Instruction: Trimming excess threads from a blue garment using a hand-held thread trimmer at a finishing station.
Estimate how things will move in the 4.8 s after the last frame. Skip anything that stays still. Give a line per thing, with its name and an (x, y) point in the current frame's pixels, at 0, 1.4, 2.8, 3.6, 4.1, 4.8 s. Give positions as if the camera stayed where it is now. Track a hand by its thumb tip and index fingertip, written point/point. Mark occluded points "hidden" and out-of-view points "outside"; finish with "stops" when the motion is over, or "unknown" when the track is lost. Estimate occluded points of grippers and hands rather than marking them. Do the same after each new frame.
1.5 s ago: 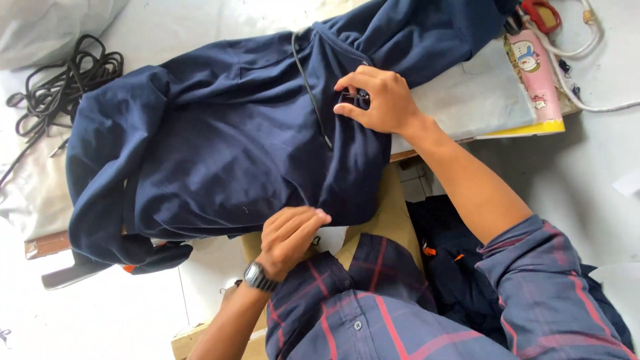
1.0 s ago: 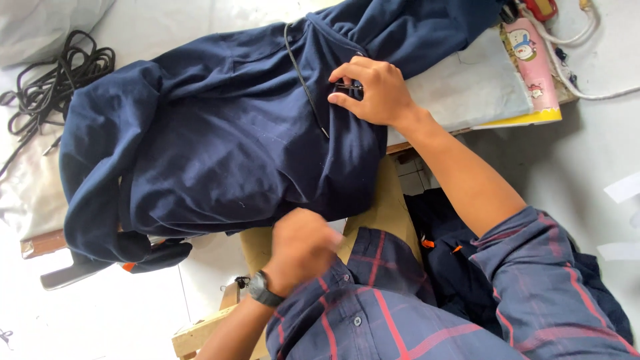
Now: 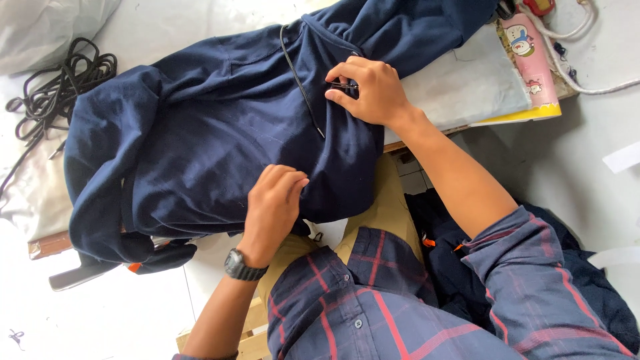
black thread trimmer: (345, 87) (333, 154) (354, 167) (341, 163) stops
left hand: (304, 177)/(303, 179) (306, 181)/(309, 150) (310, 169)/(309, 168) (303, 160)/(301, 162) (301, 167)/(300, 171) (302, 159)/(304, 164)
right hand: (326, 91)/(330, 81) (338, 159)/(328, 146) (347, 173)/(343, 158) (338, 170)/(335, 155) stops

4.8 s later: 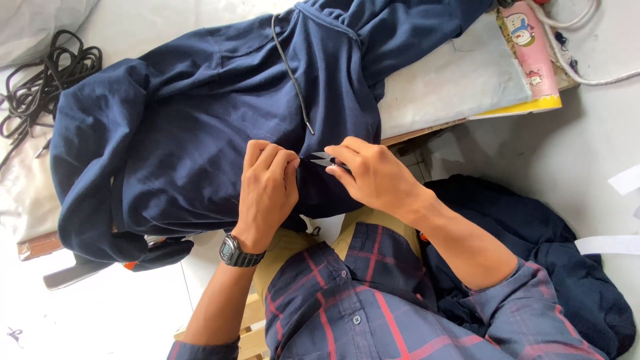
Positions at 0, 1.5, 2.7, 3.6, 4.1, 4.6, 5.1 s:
black thread trimmer: (333, 161) (340, 164) (377, 169) (394, 164) (384, 186) (444, 82) (432, 35)
left hand: (295, 156)/(297, 162) (243, 168)/(233, 153) (234, 195)/(232, 194) (233, 281)/(240, 268) (319, 221)/(276, 191) (277, 193)/(284, 201) (251, 176)/(220, 179)
right hand: (331, 167)/(327, 152) (330, 166)/(325, 151) (364, 169)/(368, 173) (367, 171)/(389, 168) (358, 191)/(390, 199) (414, 71)/(430, 105) (398, 23)/(438, 58)

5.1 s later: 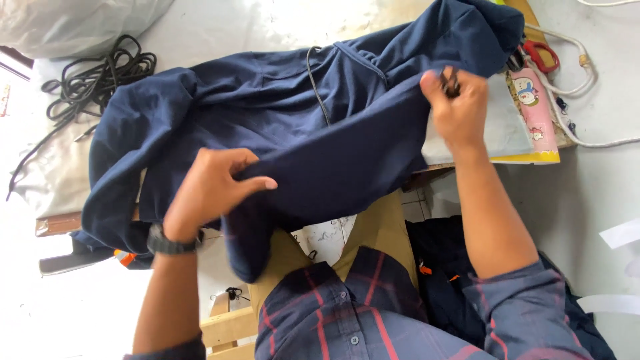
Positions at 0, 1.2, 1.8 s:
navy blue hoodie: (290, 142) (303, 128) (303, 128)
black thread trimmer: (451, 85) (402, 135) (356, 182)
left hand: (277, 183)/(249, 182) (233, 121)/(231, 135) (94, 313)/(87, 262)
right hand: (424, 71)/(454, 104) (386, 133)/(389, 129) (351, 177)/(345, 167)

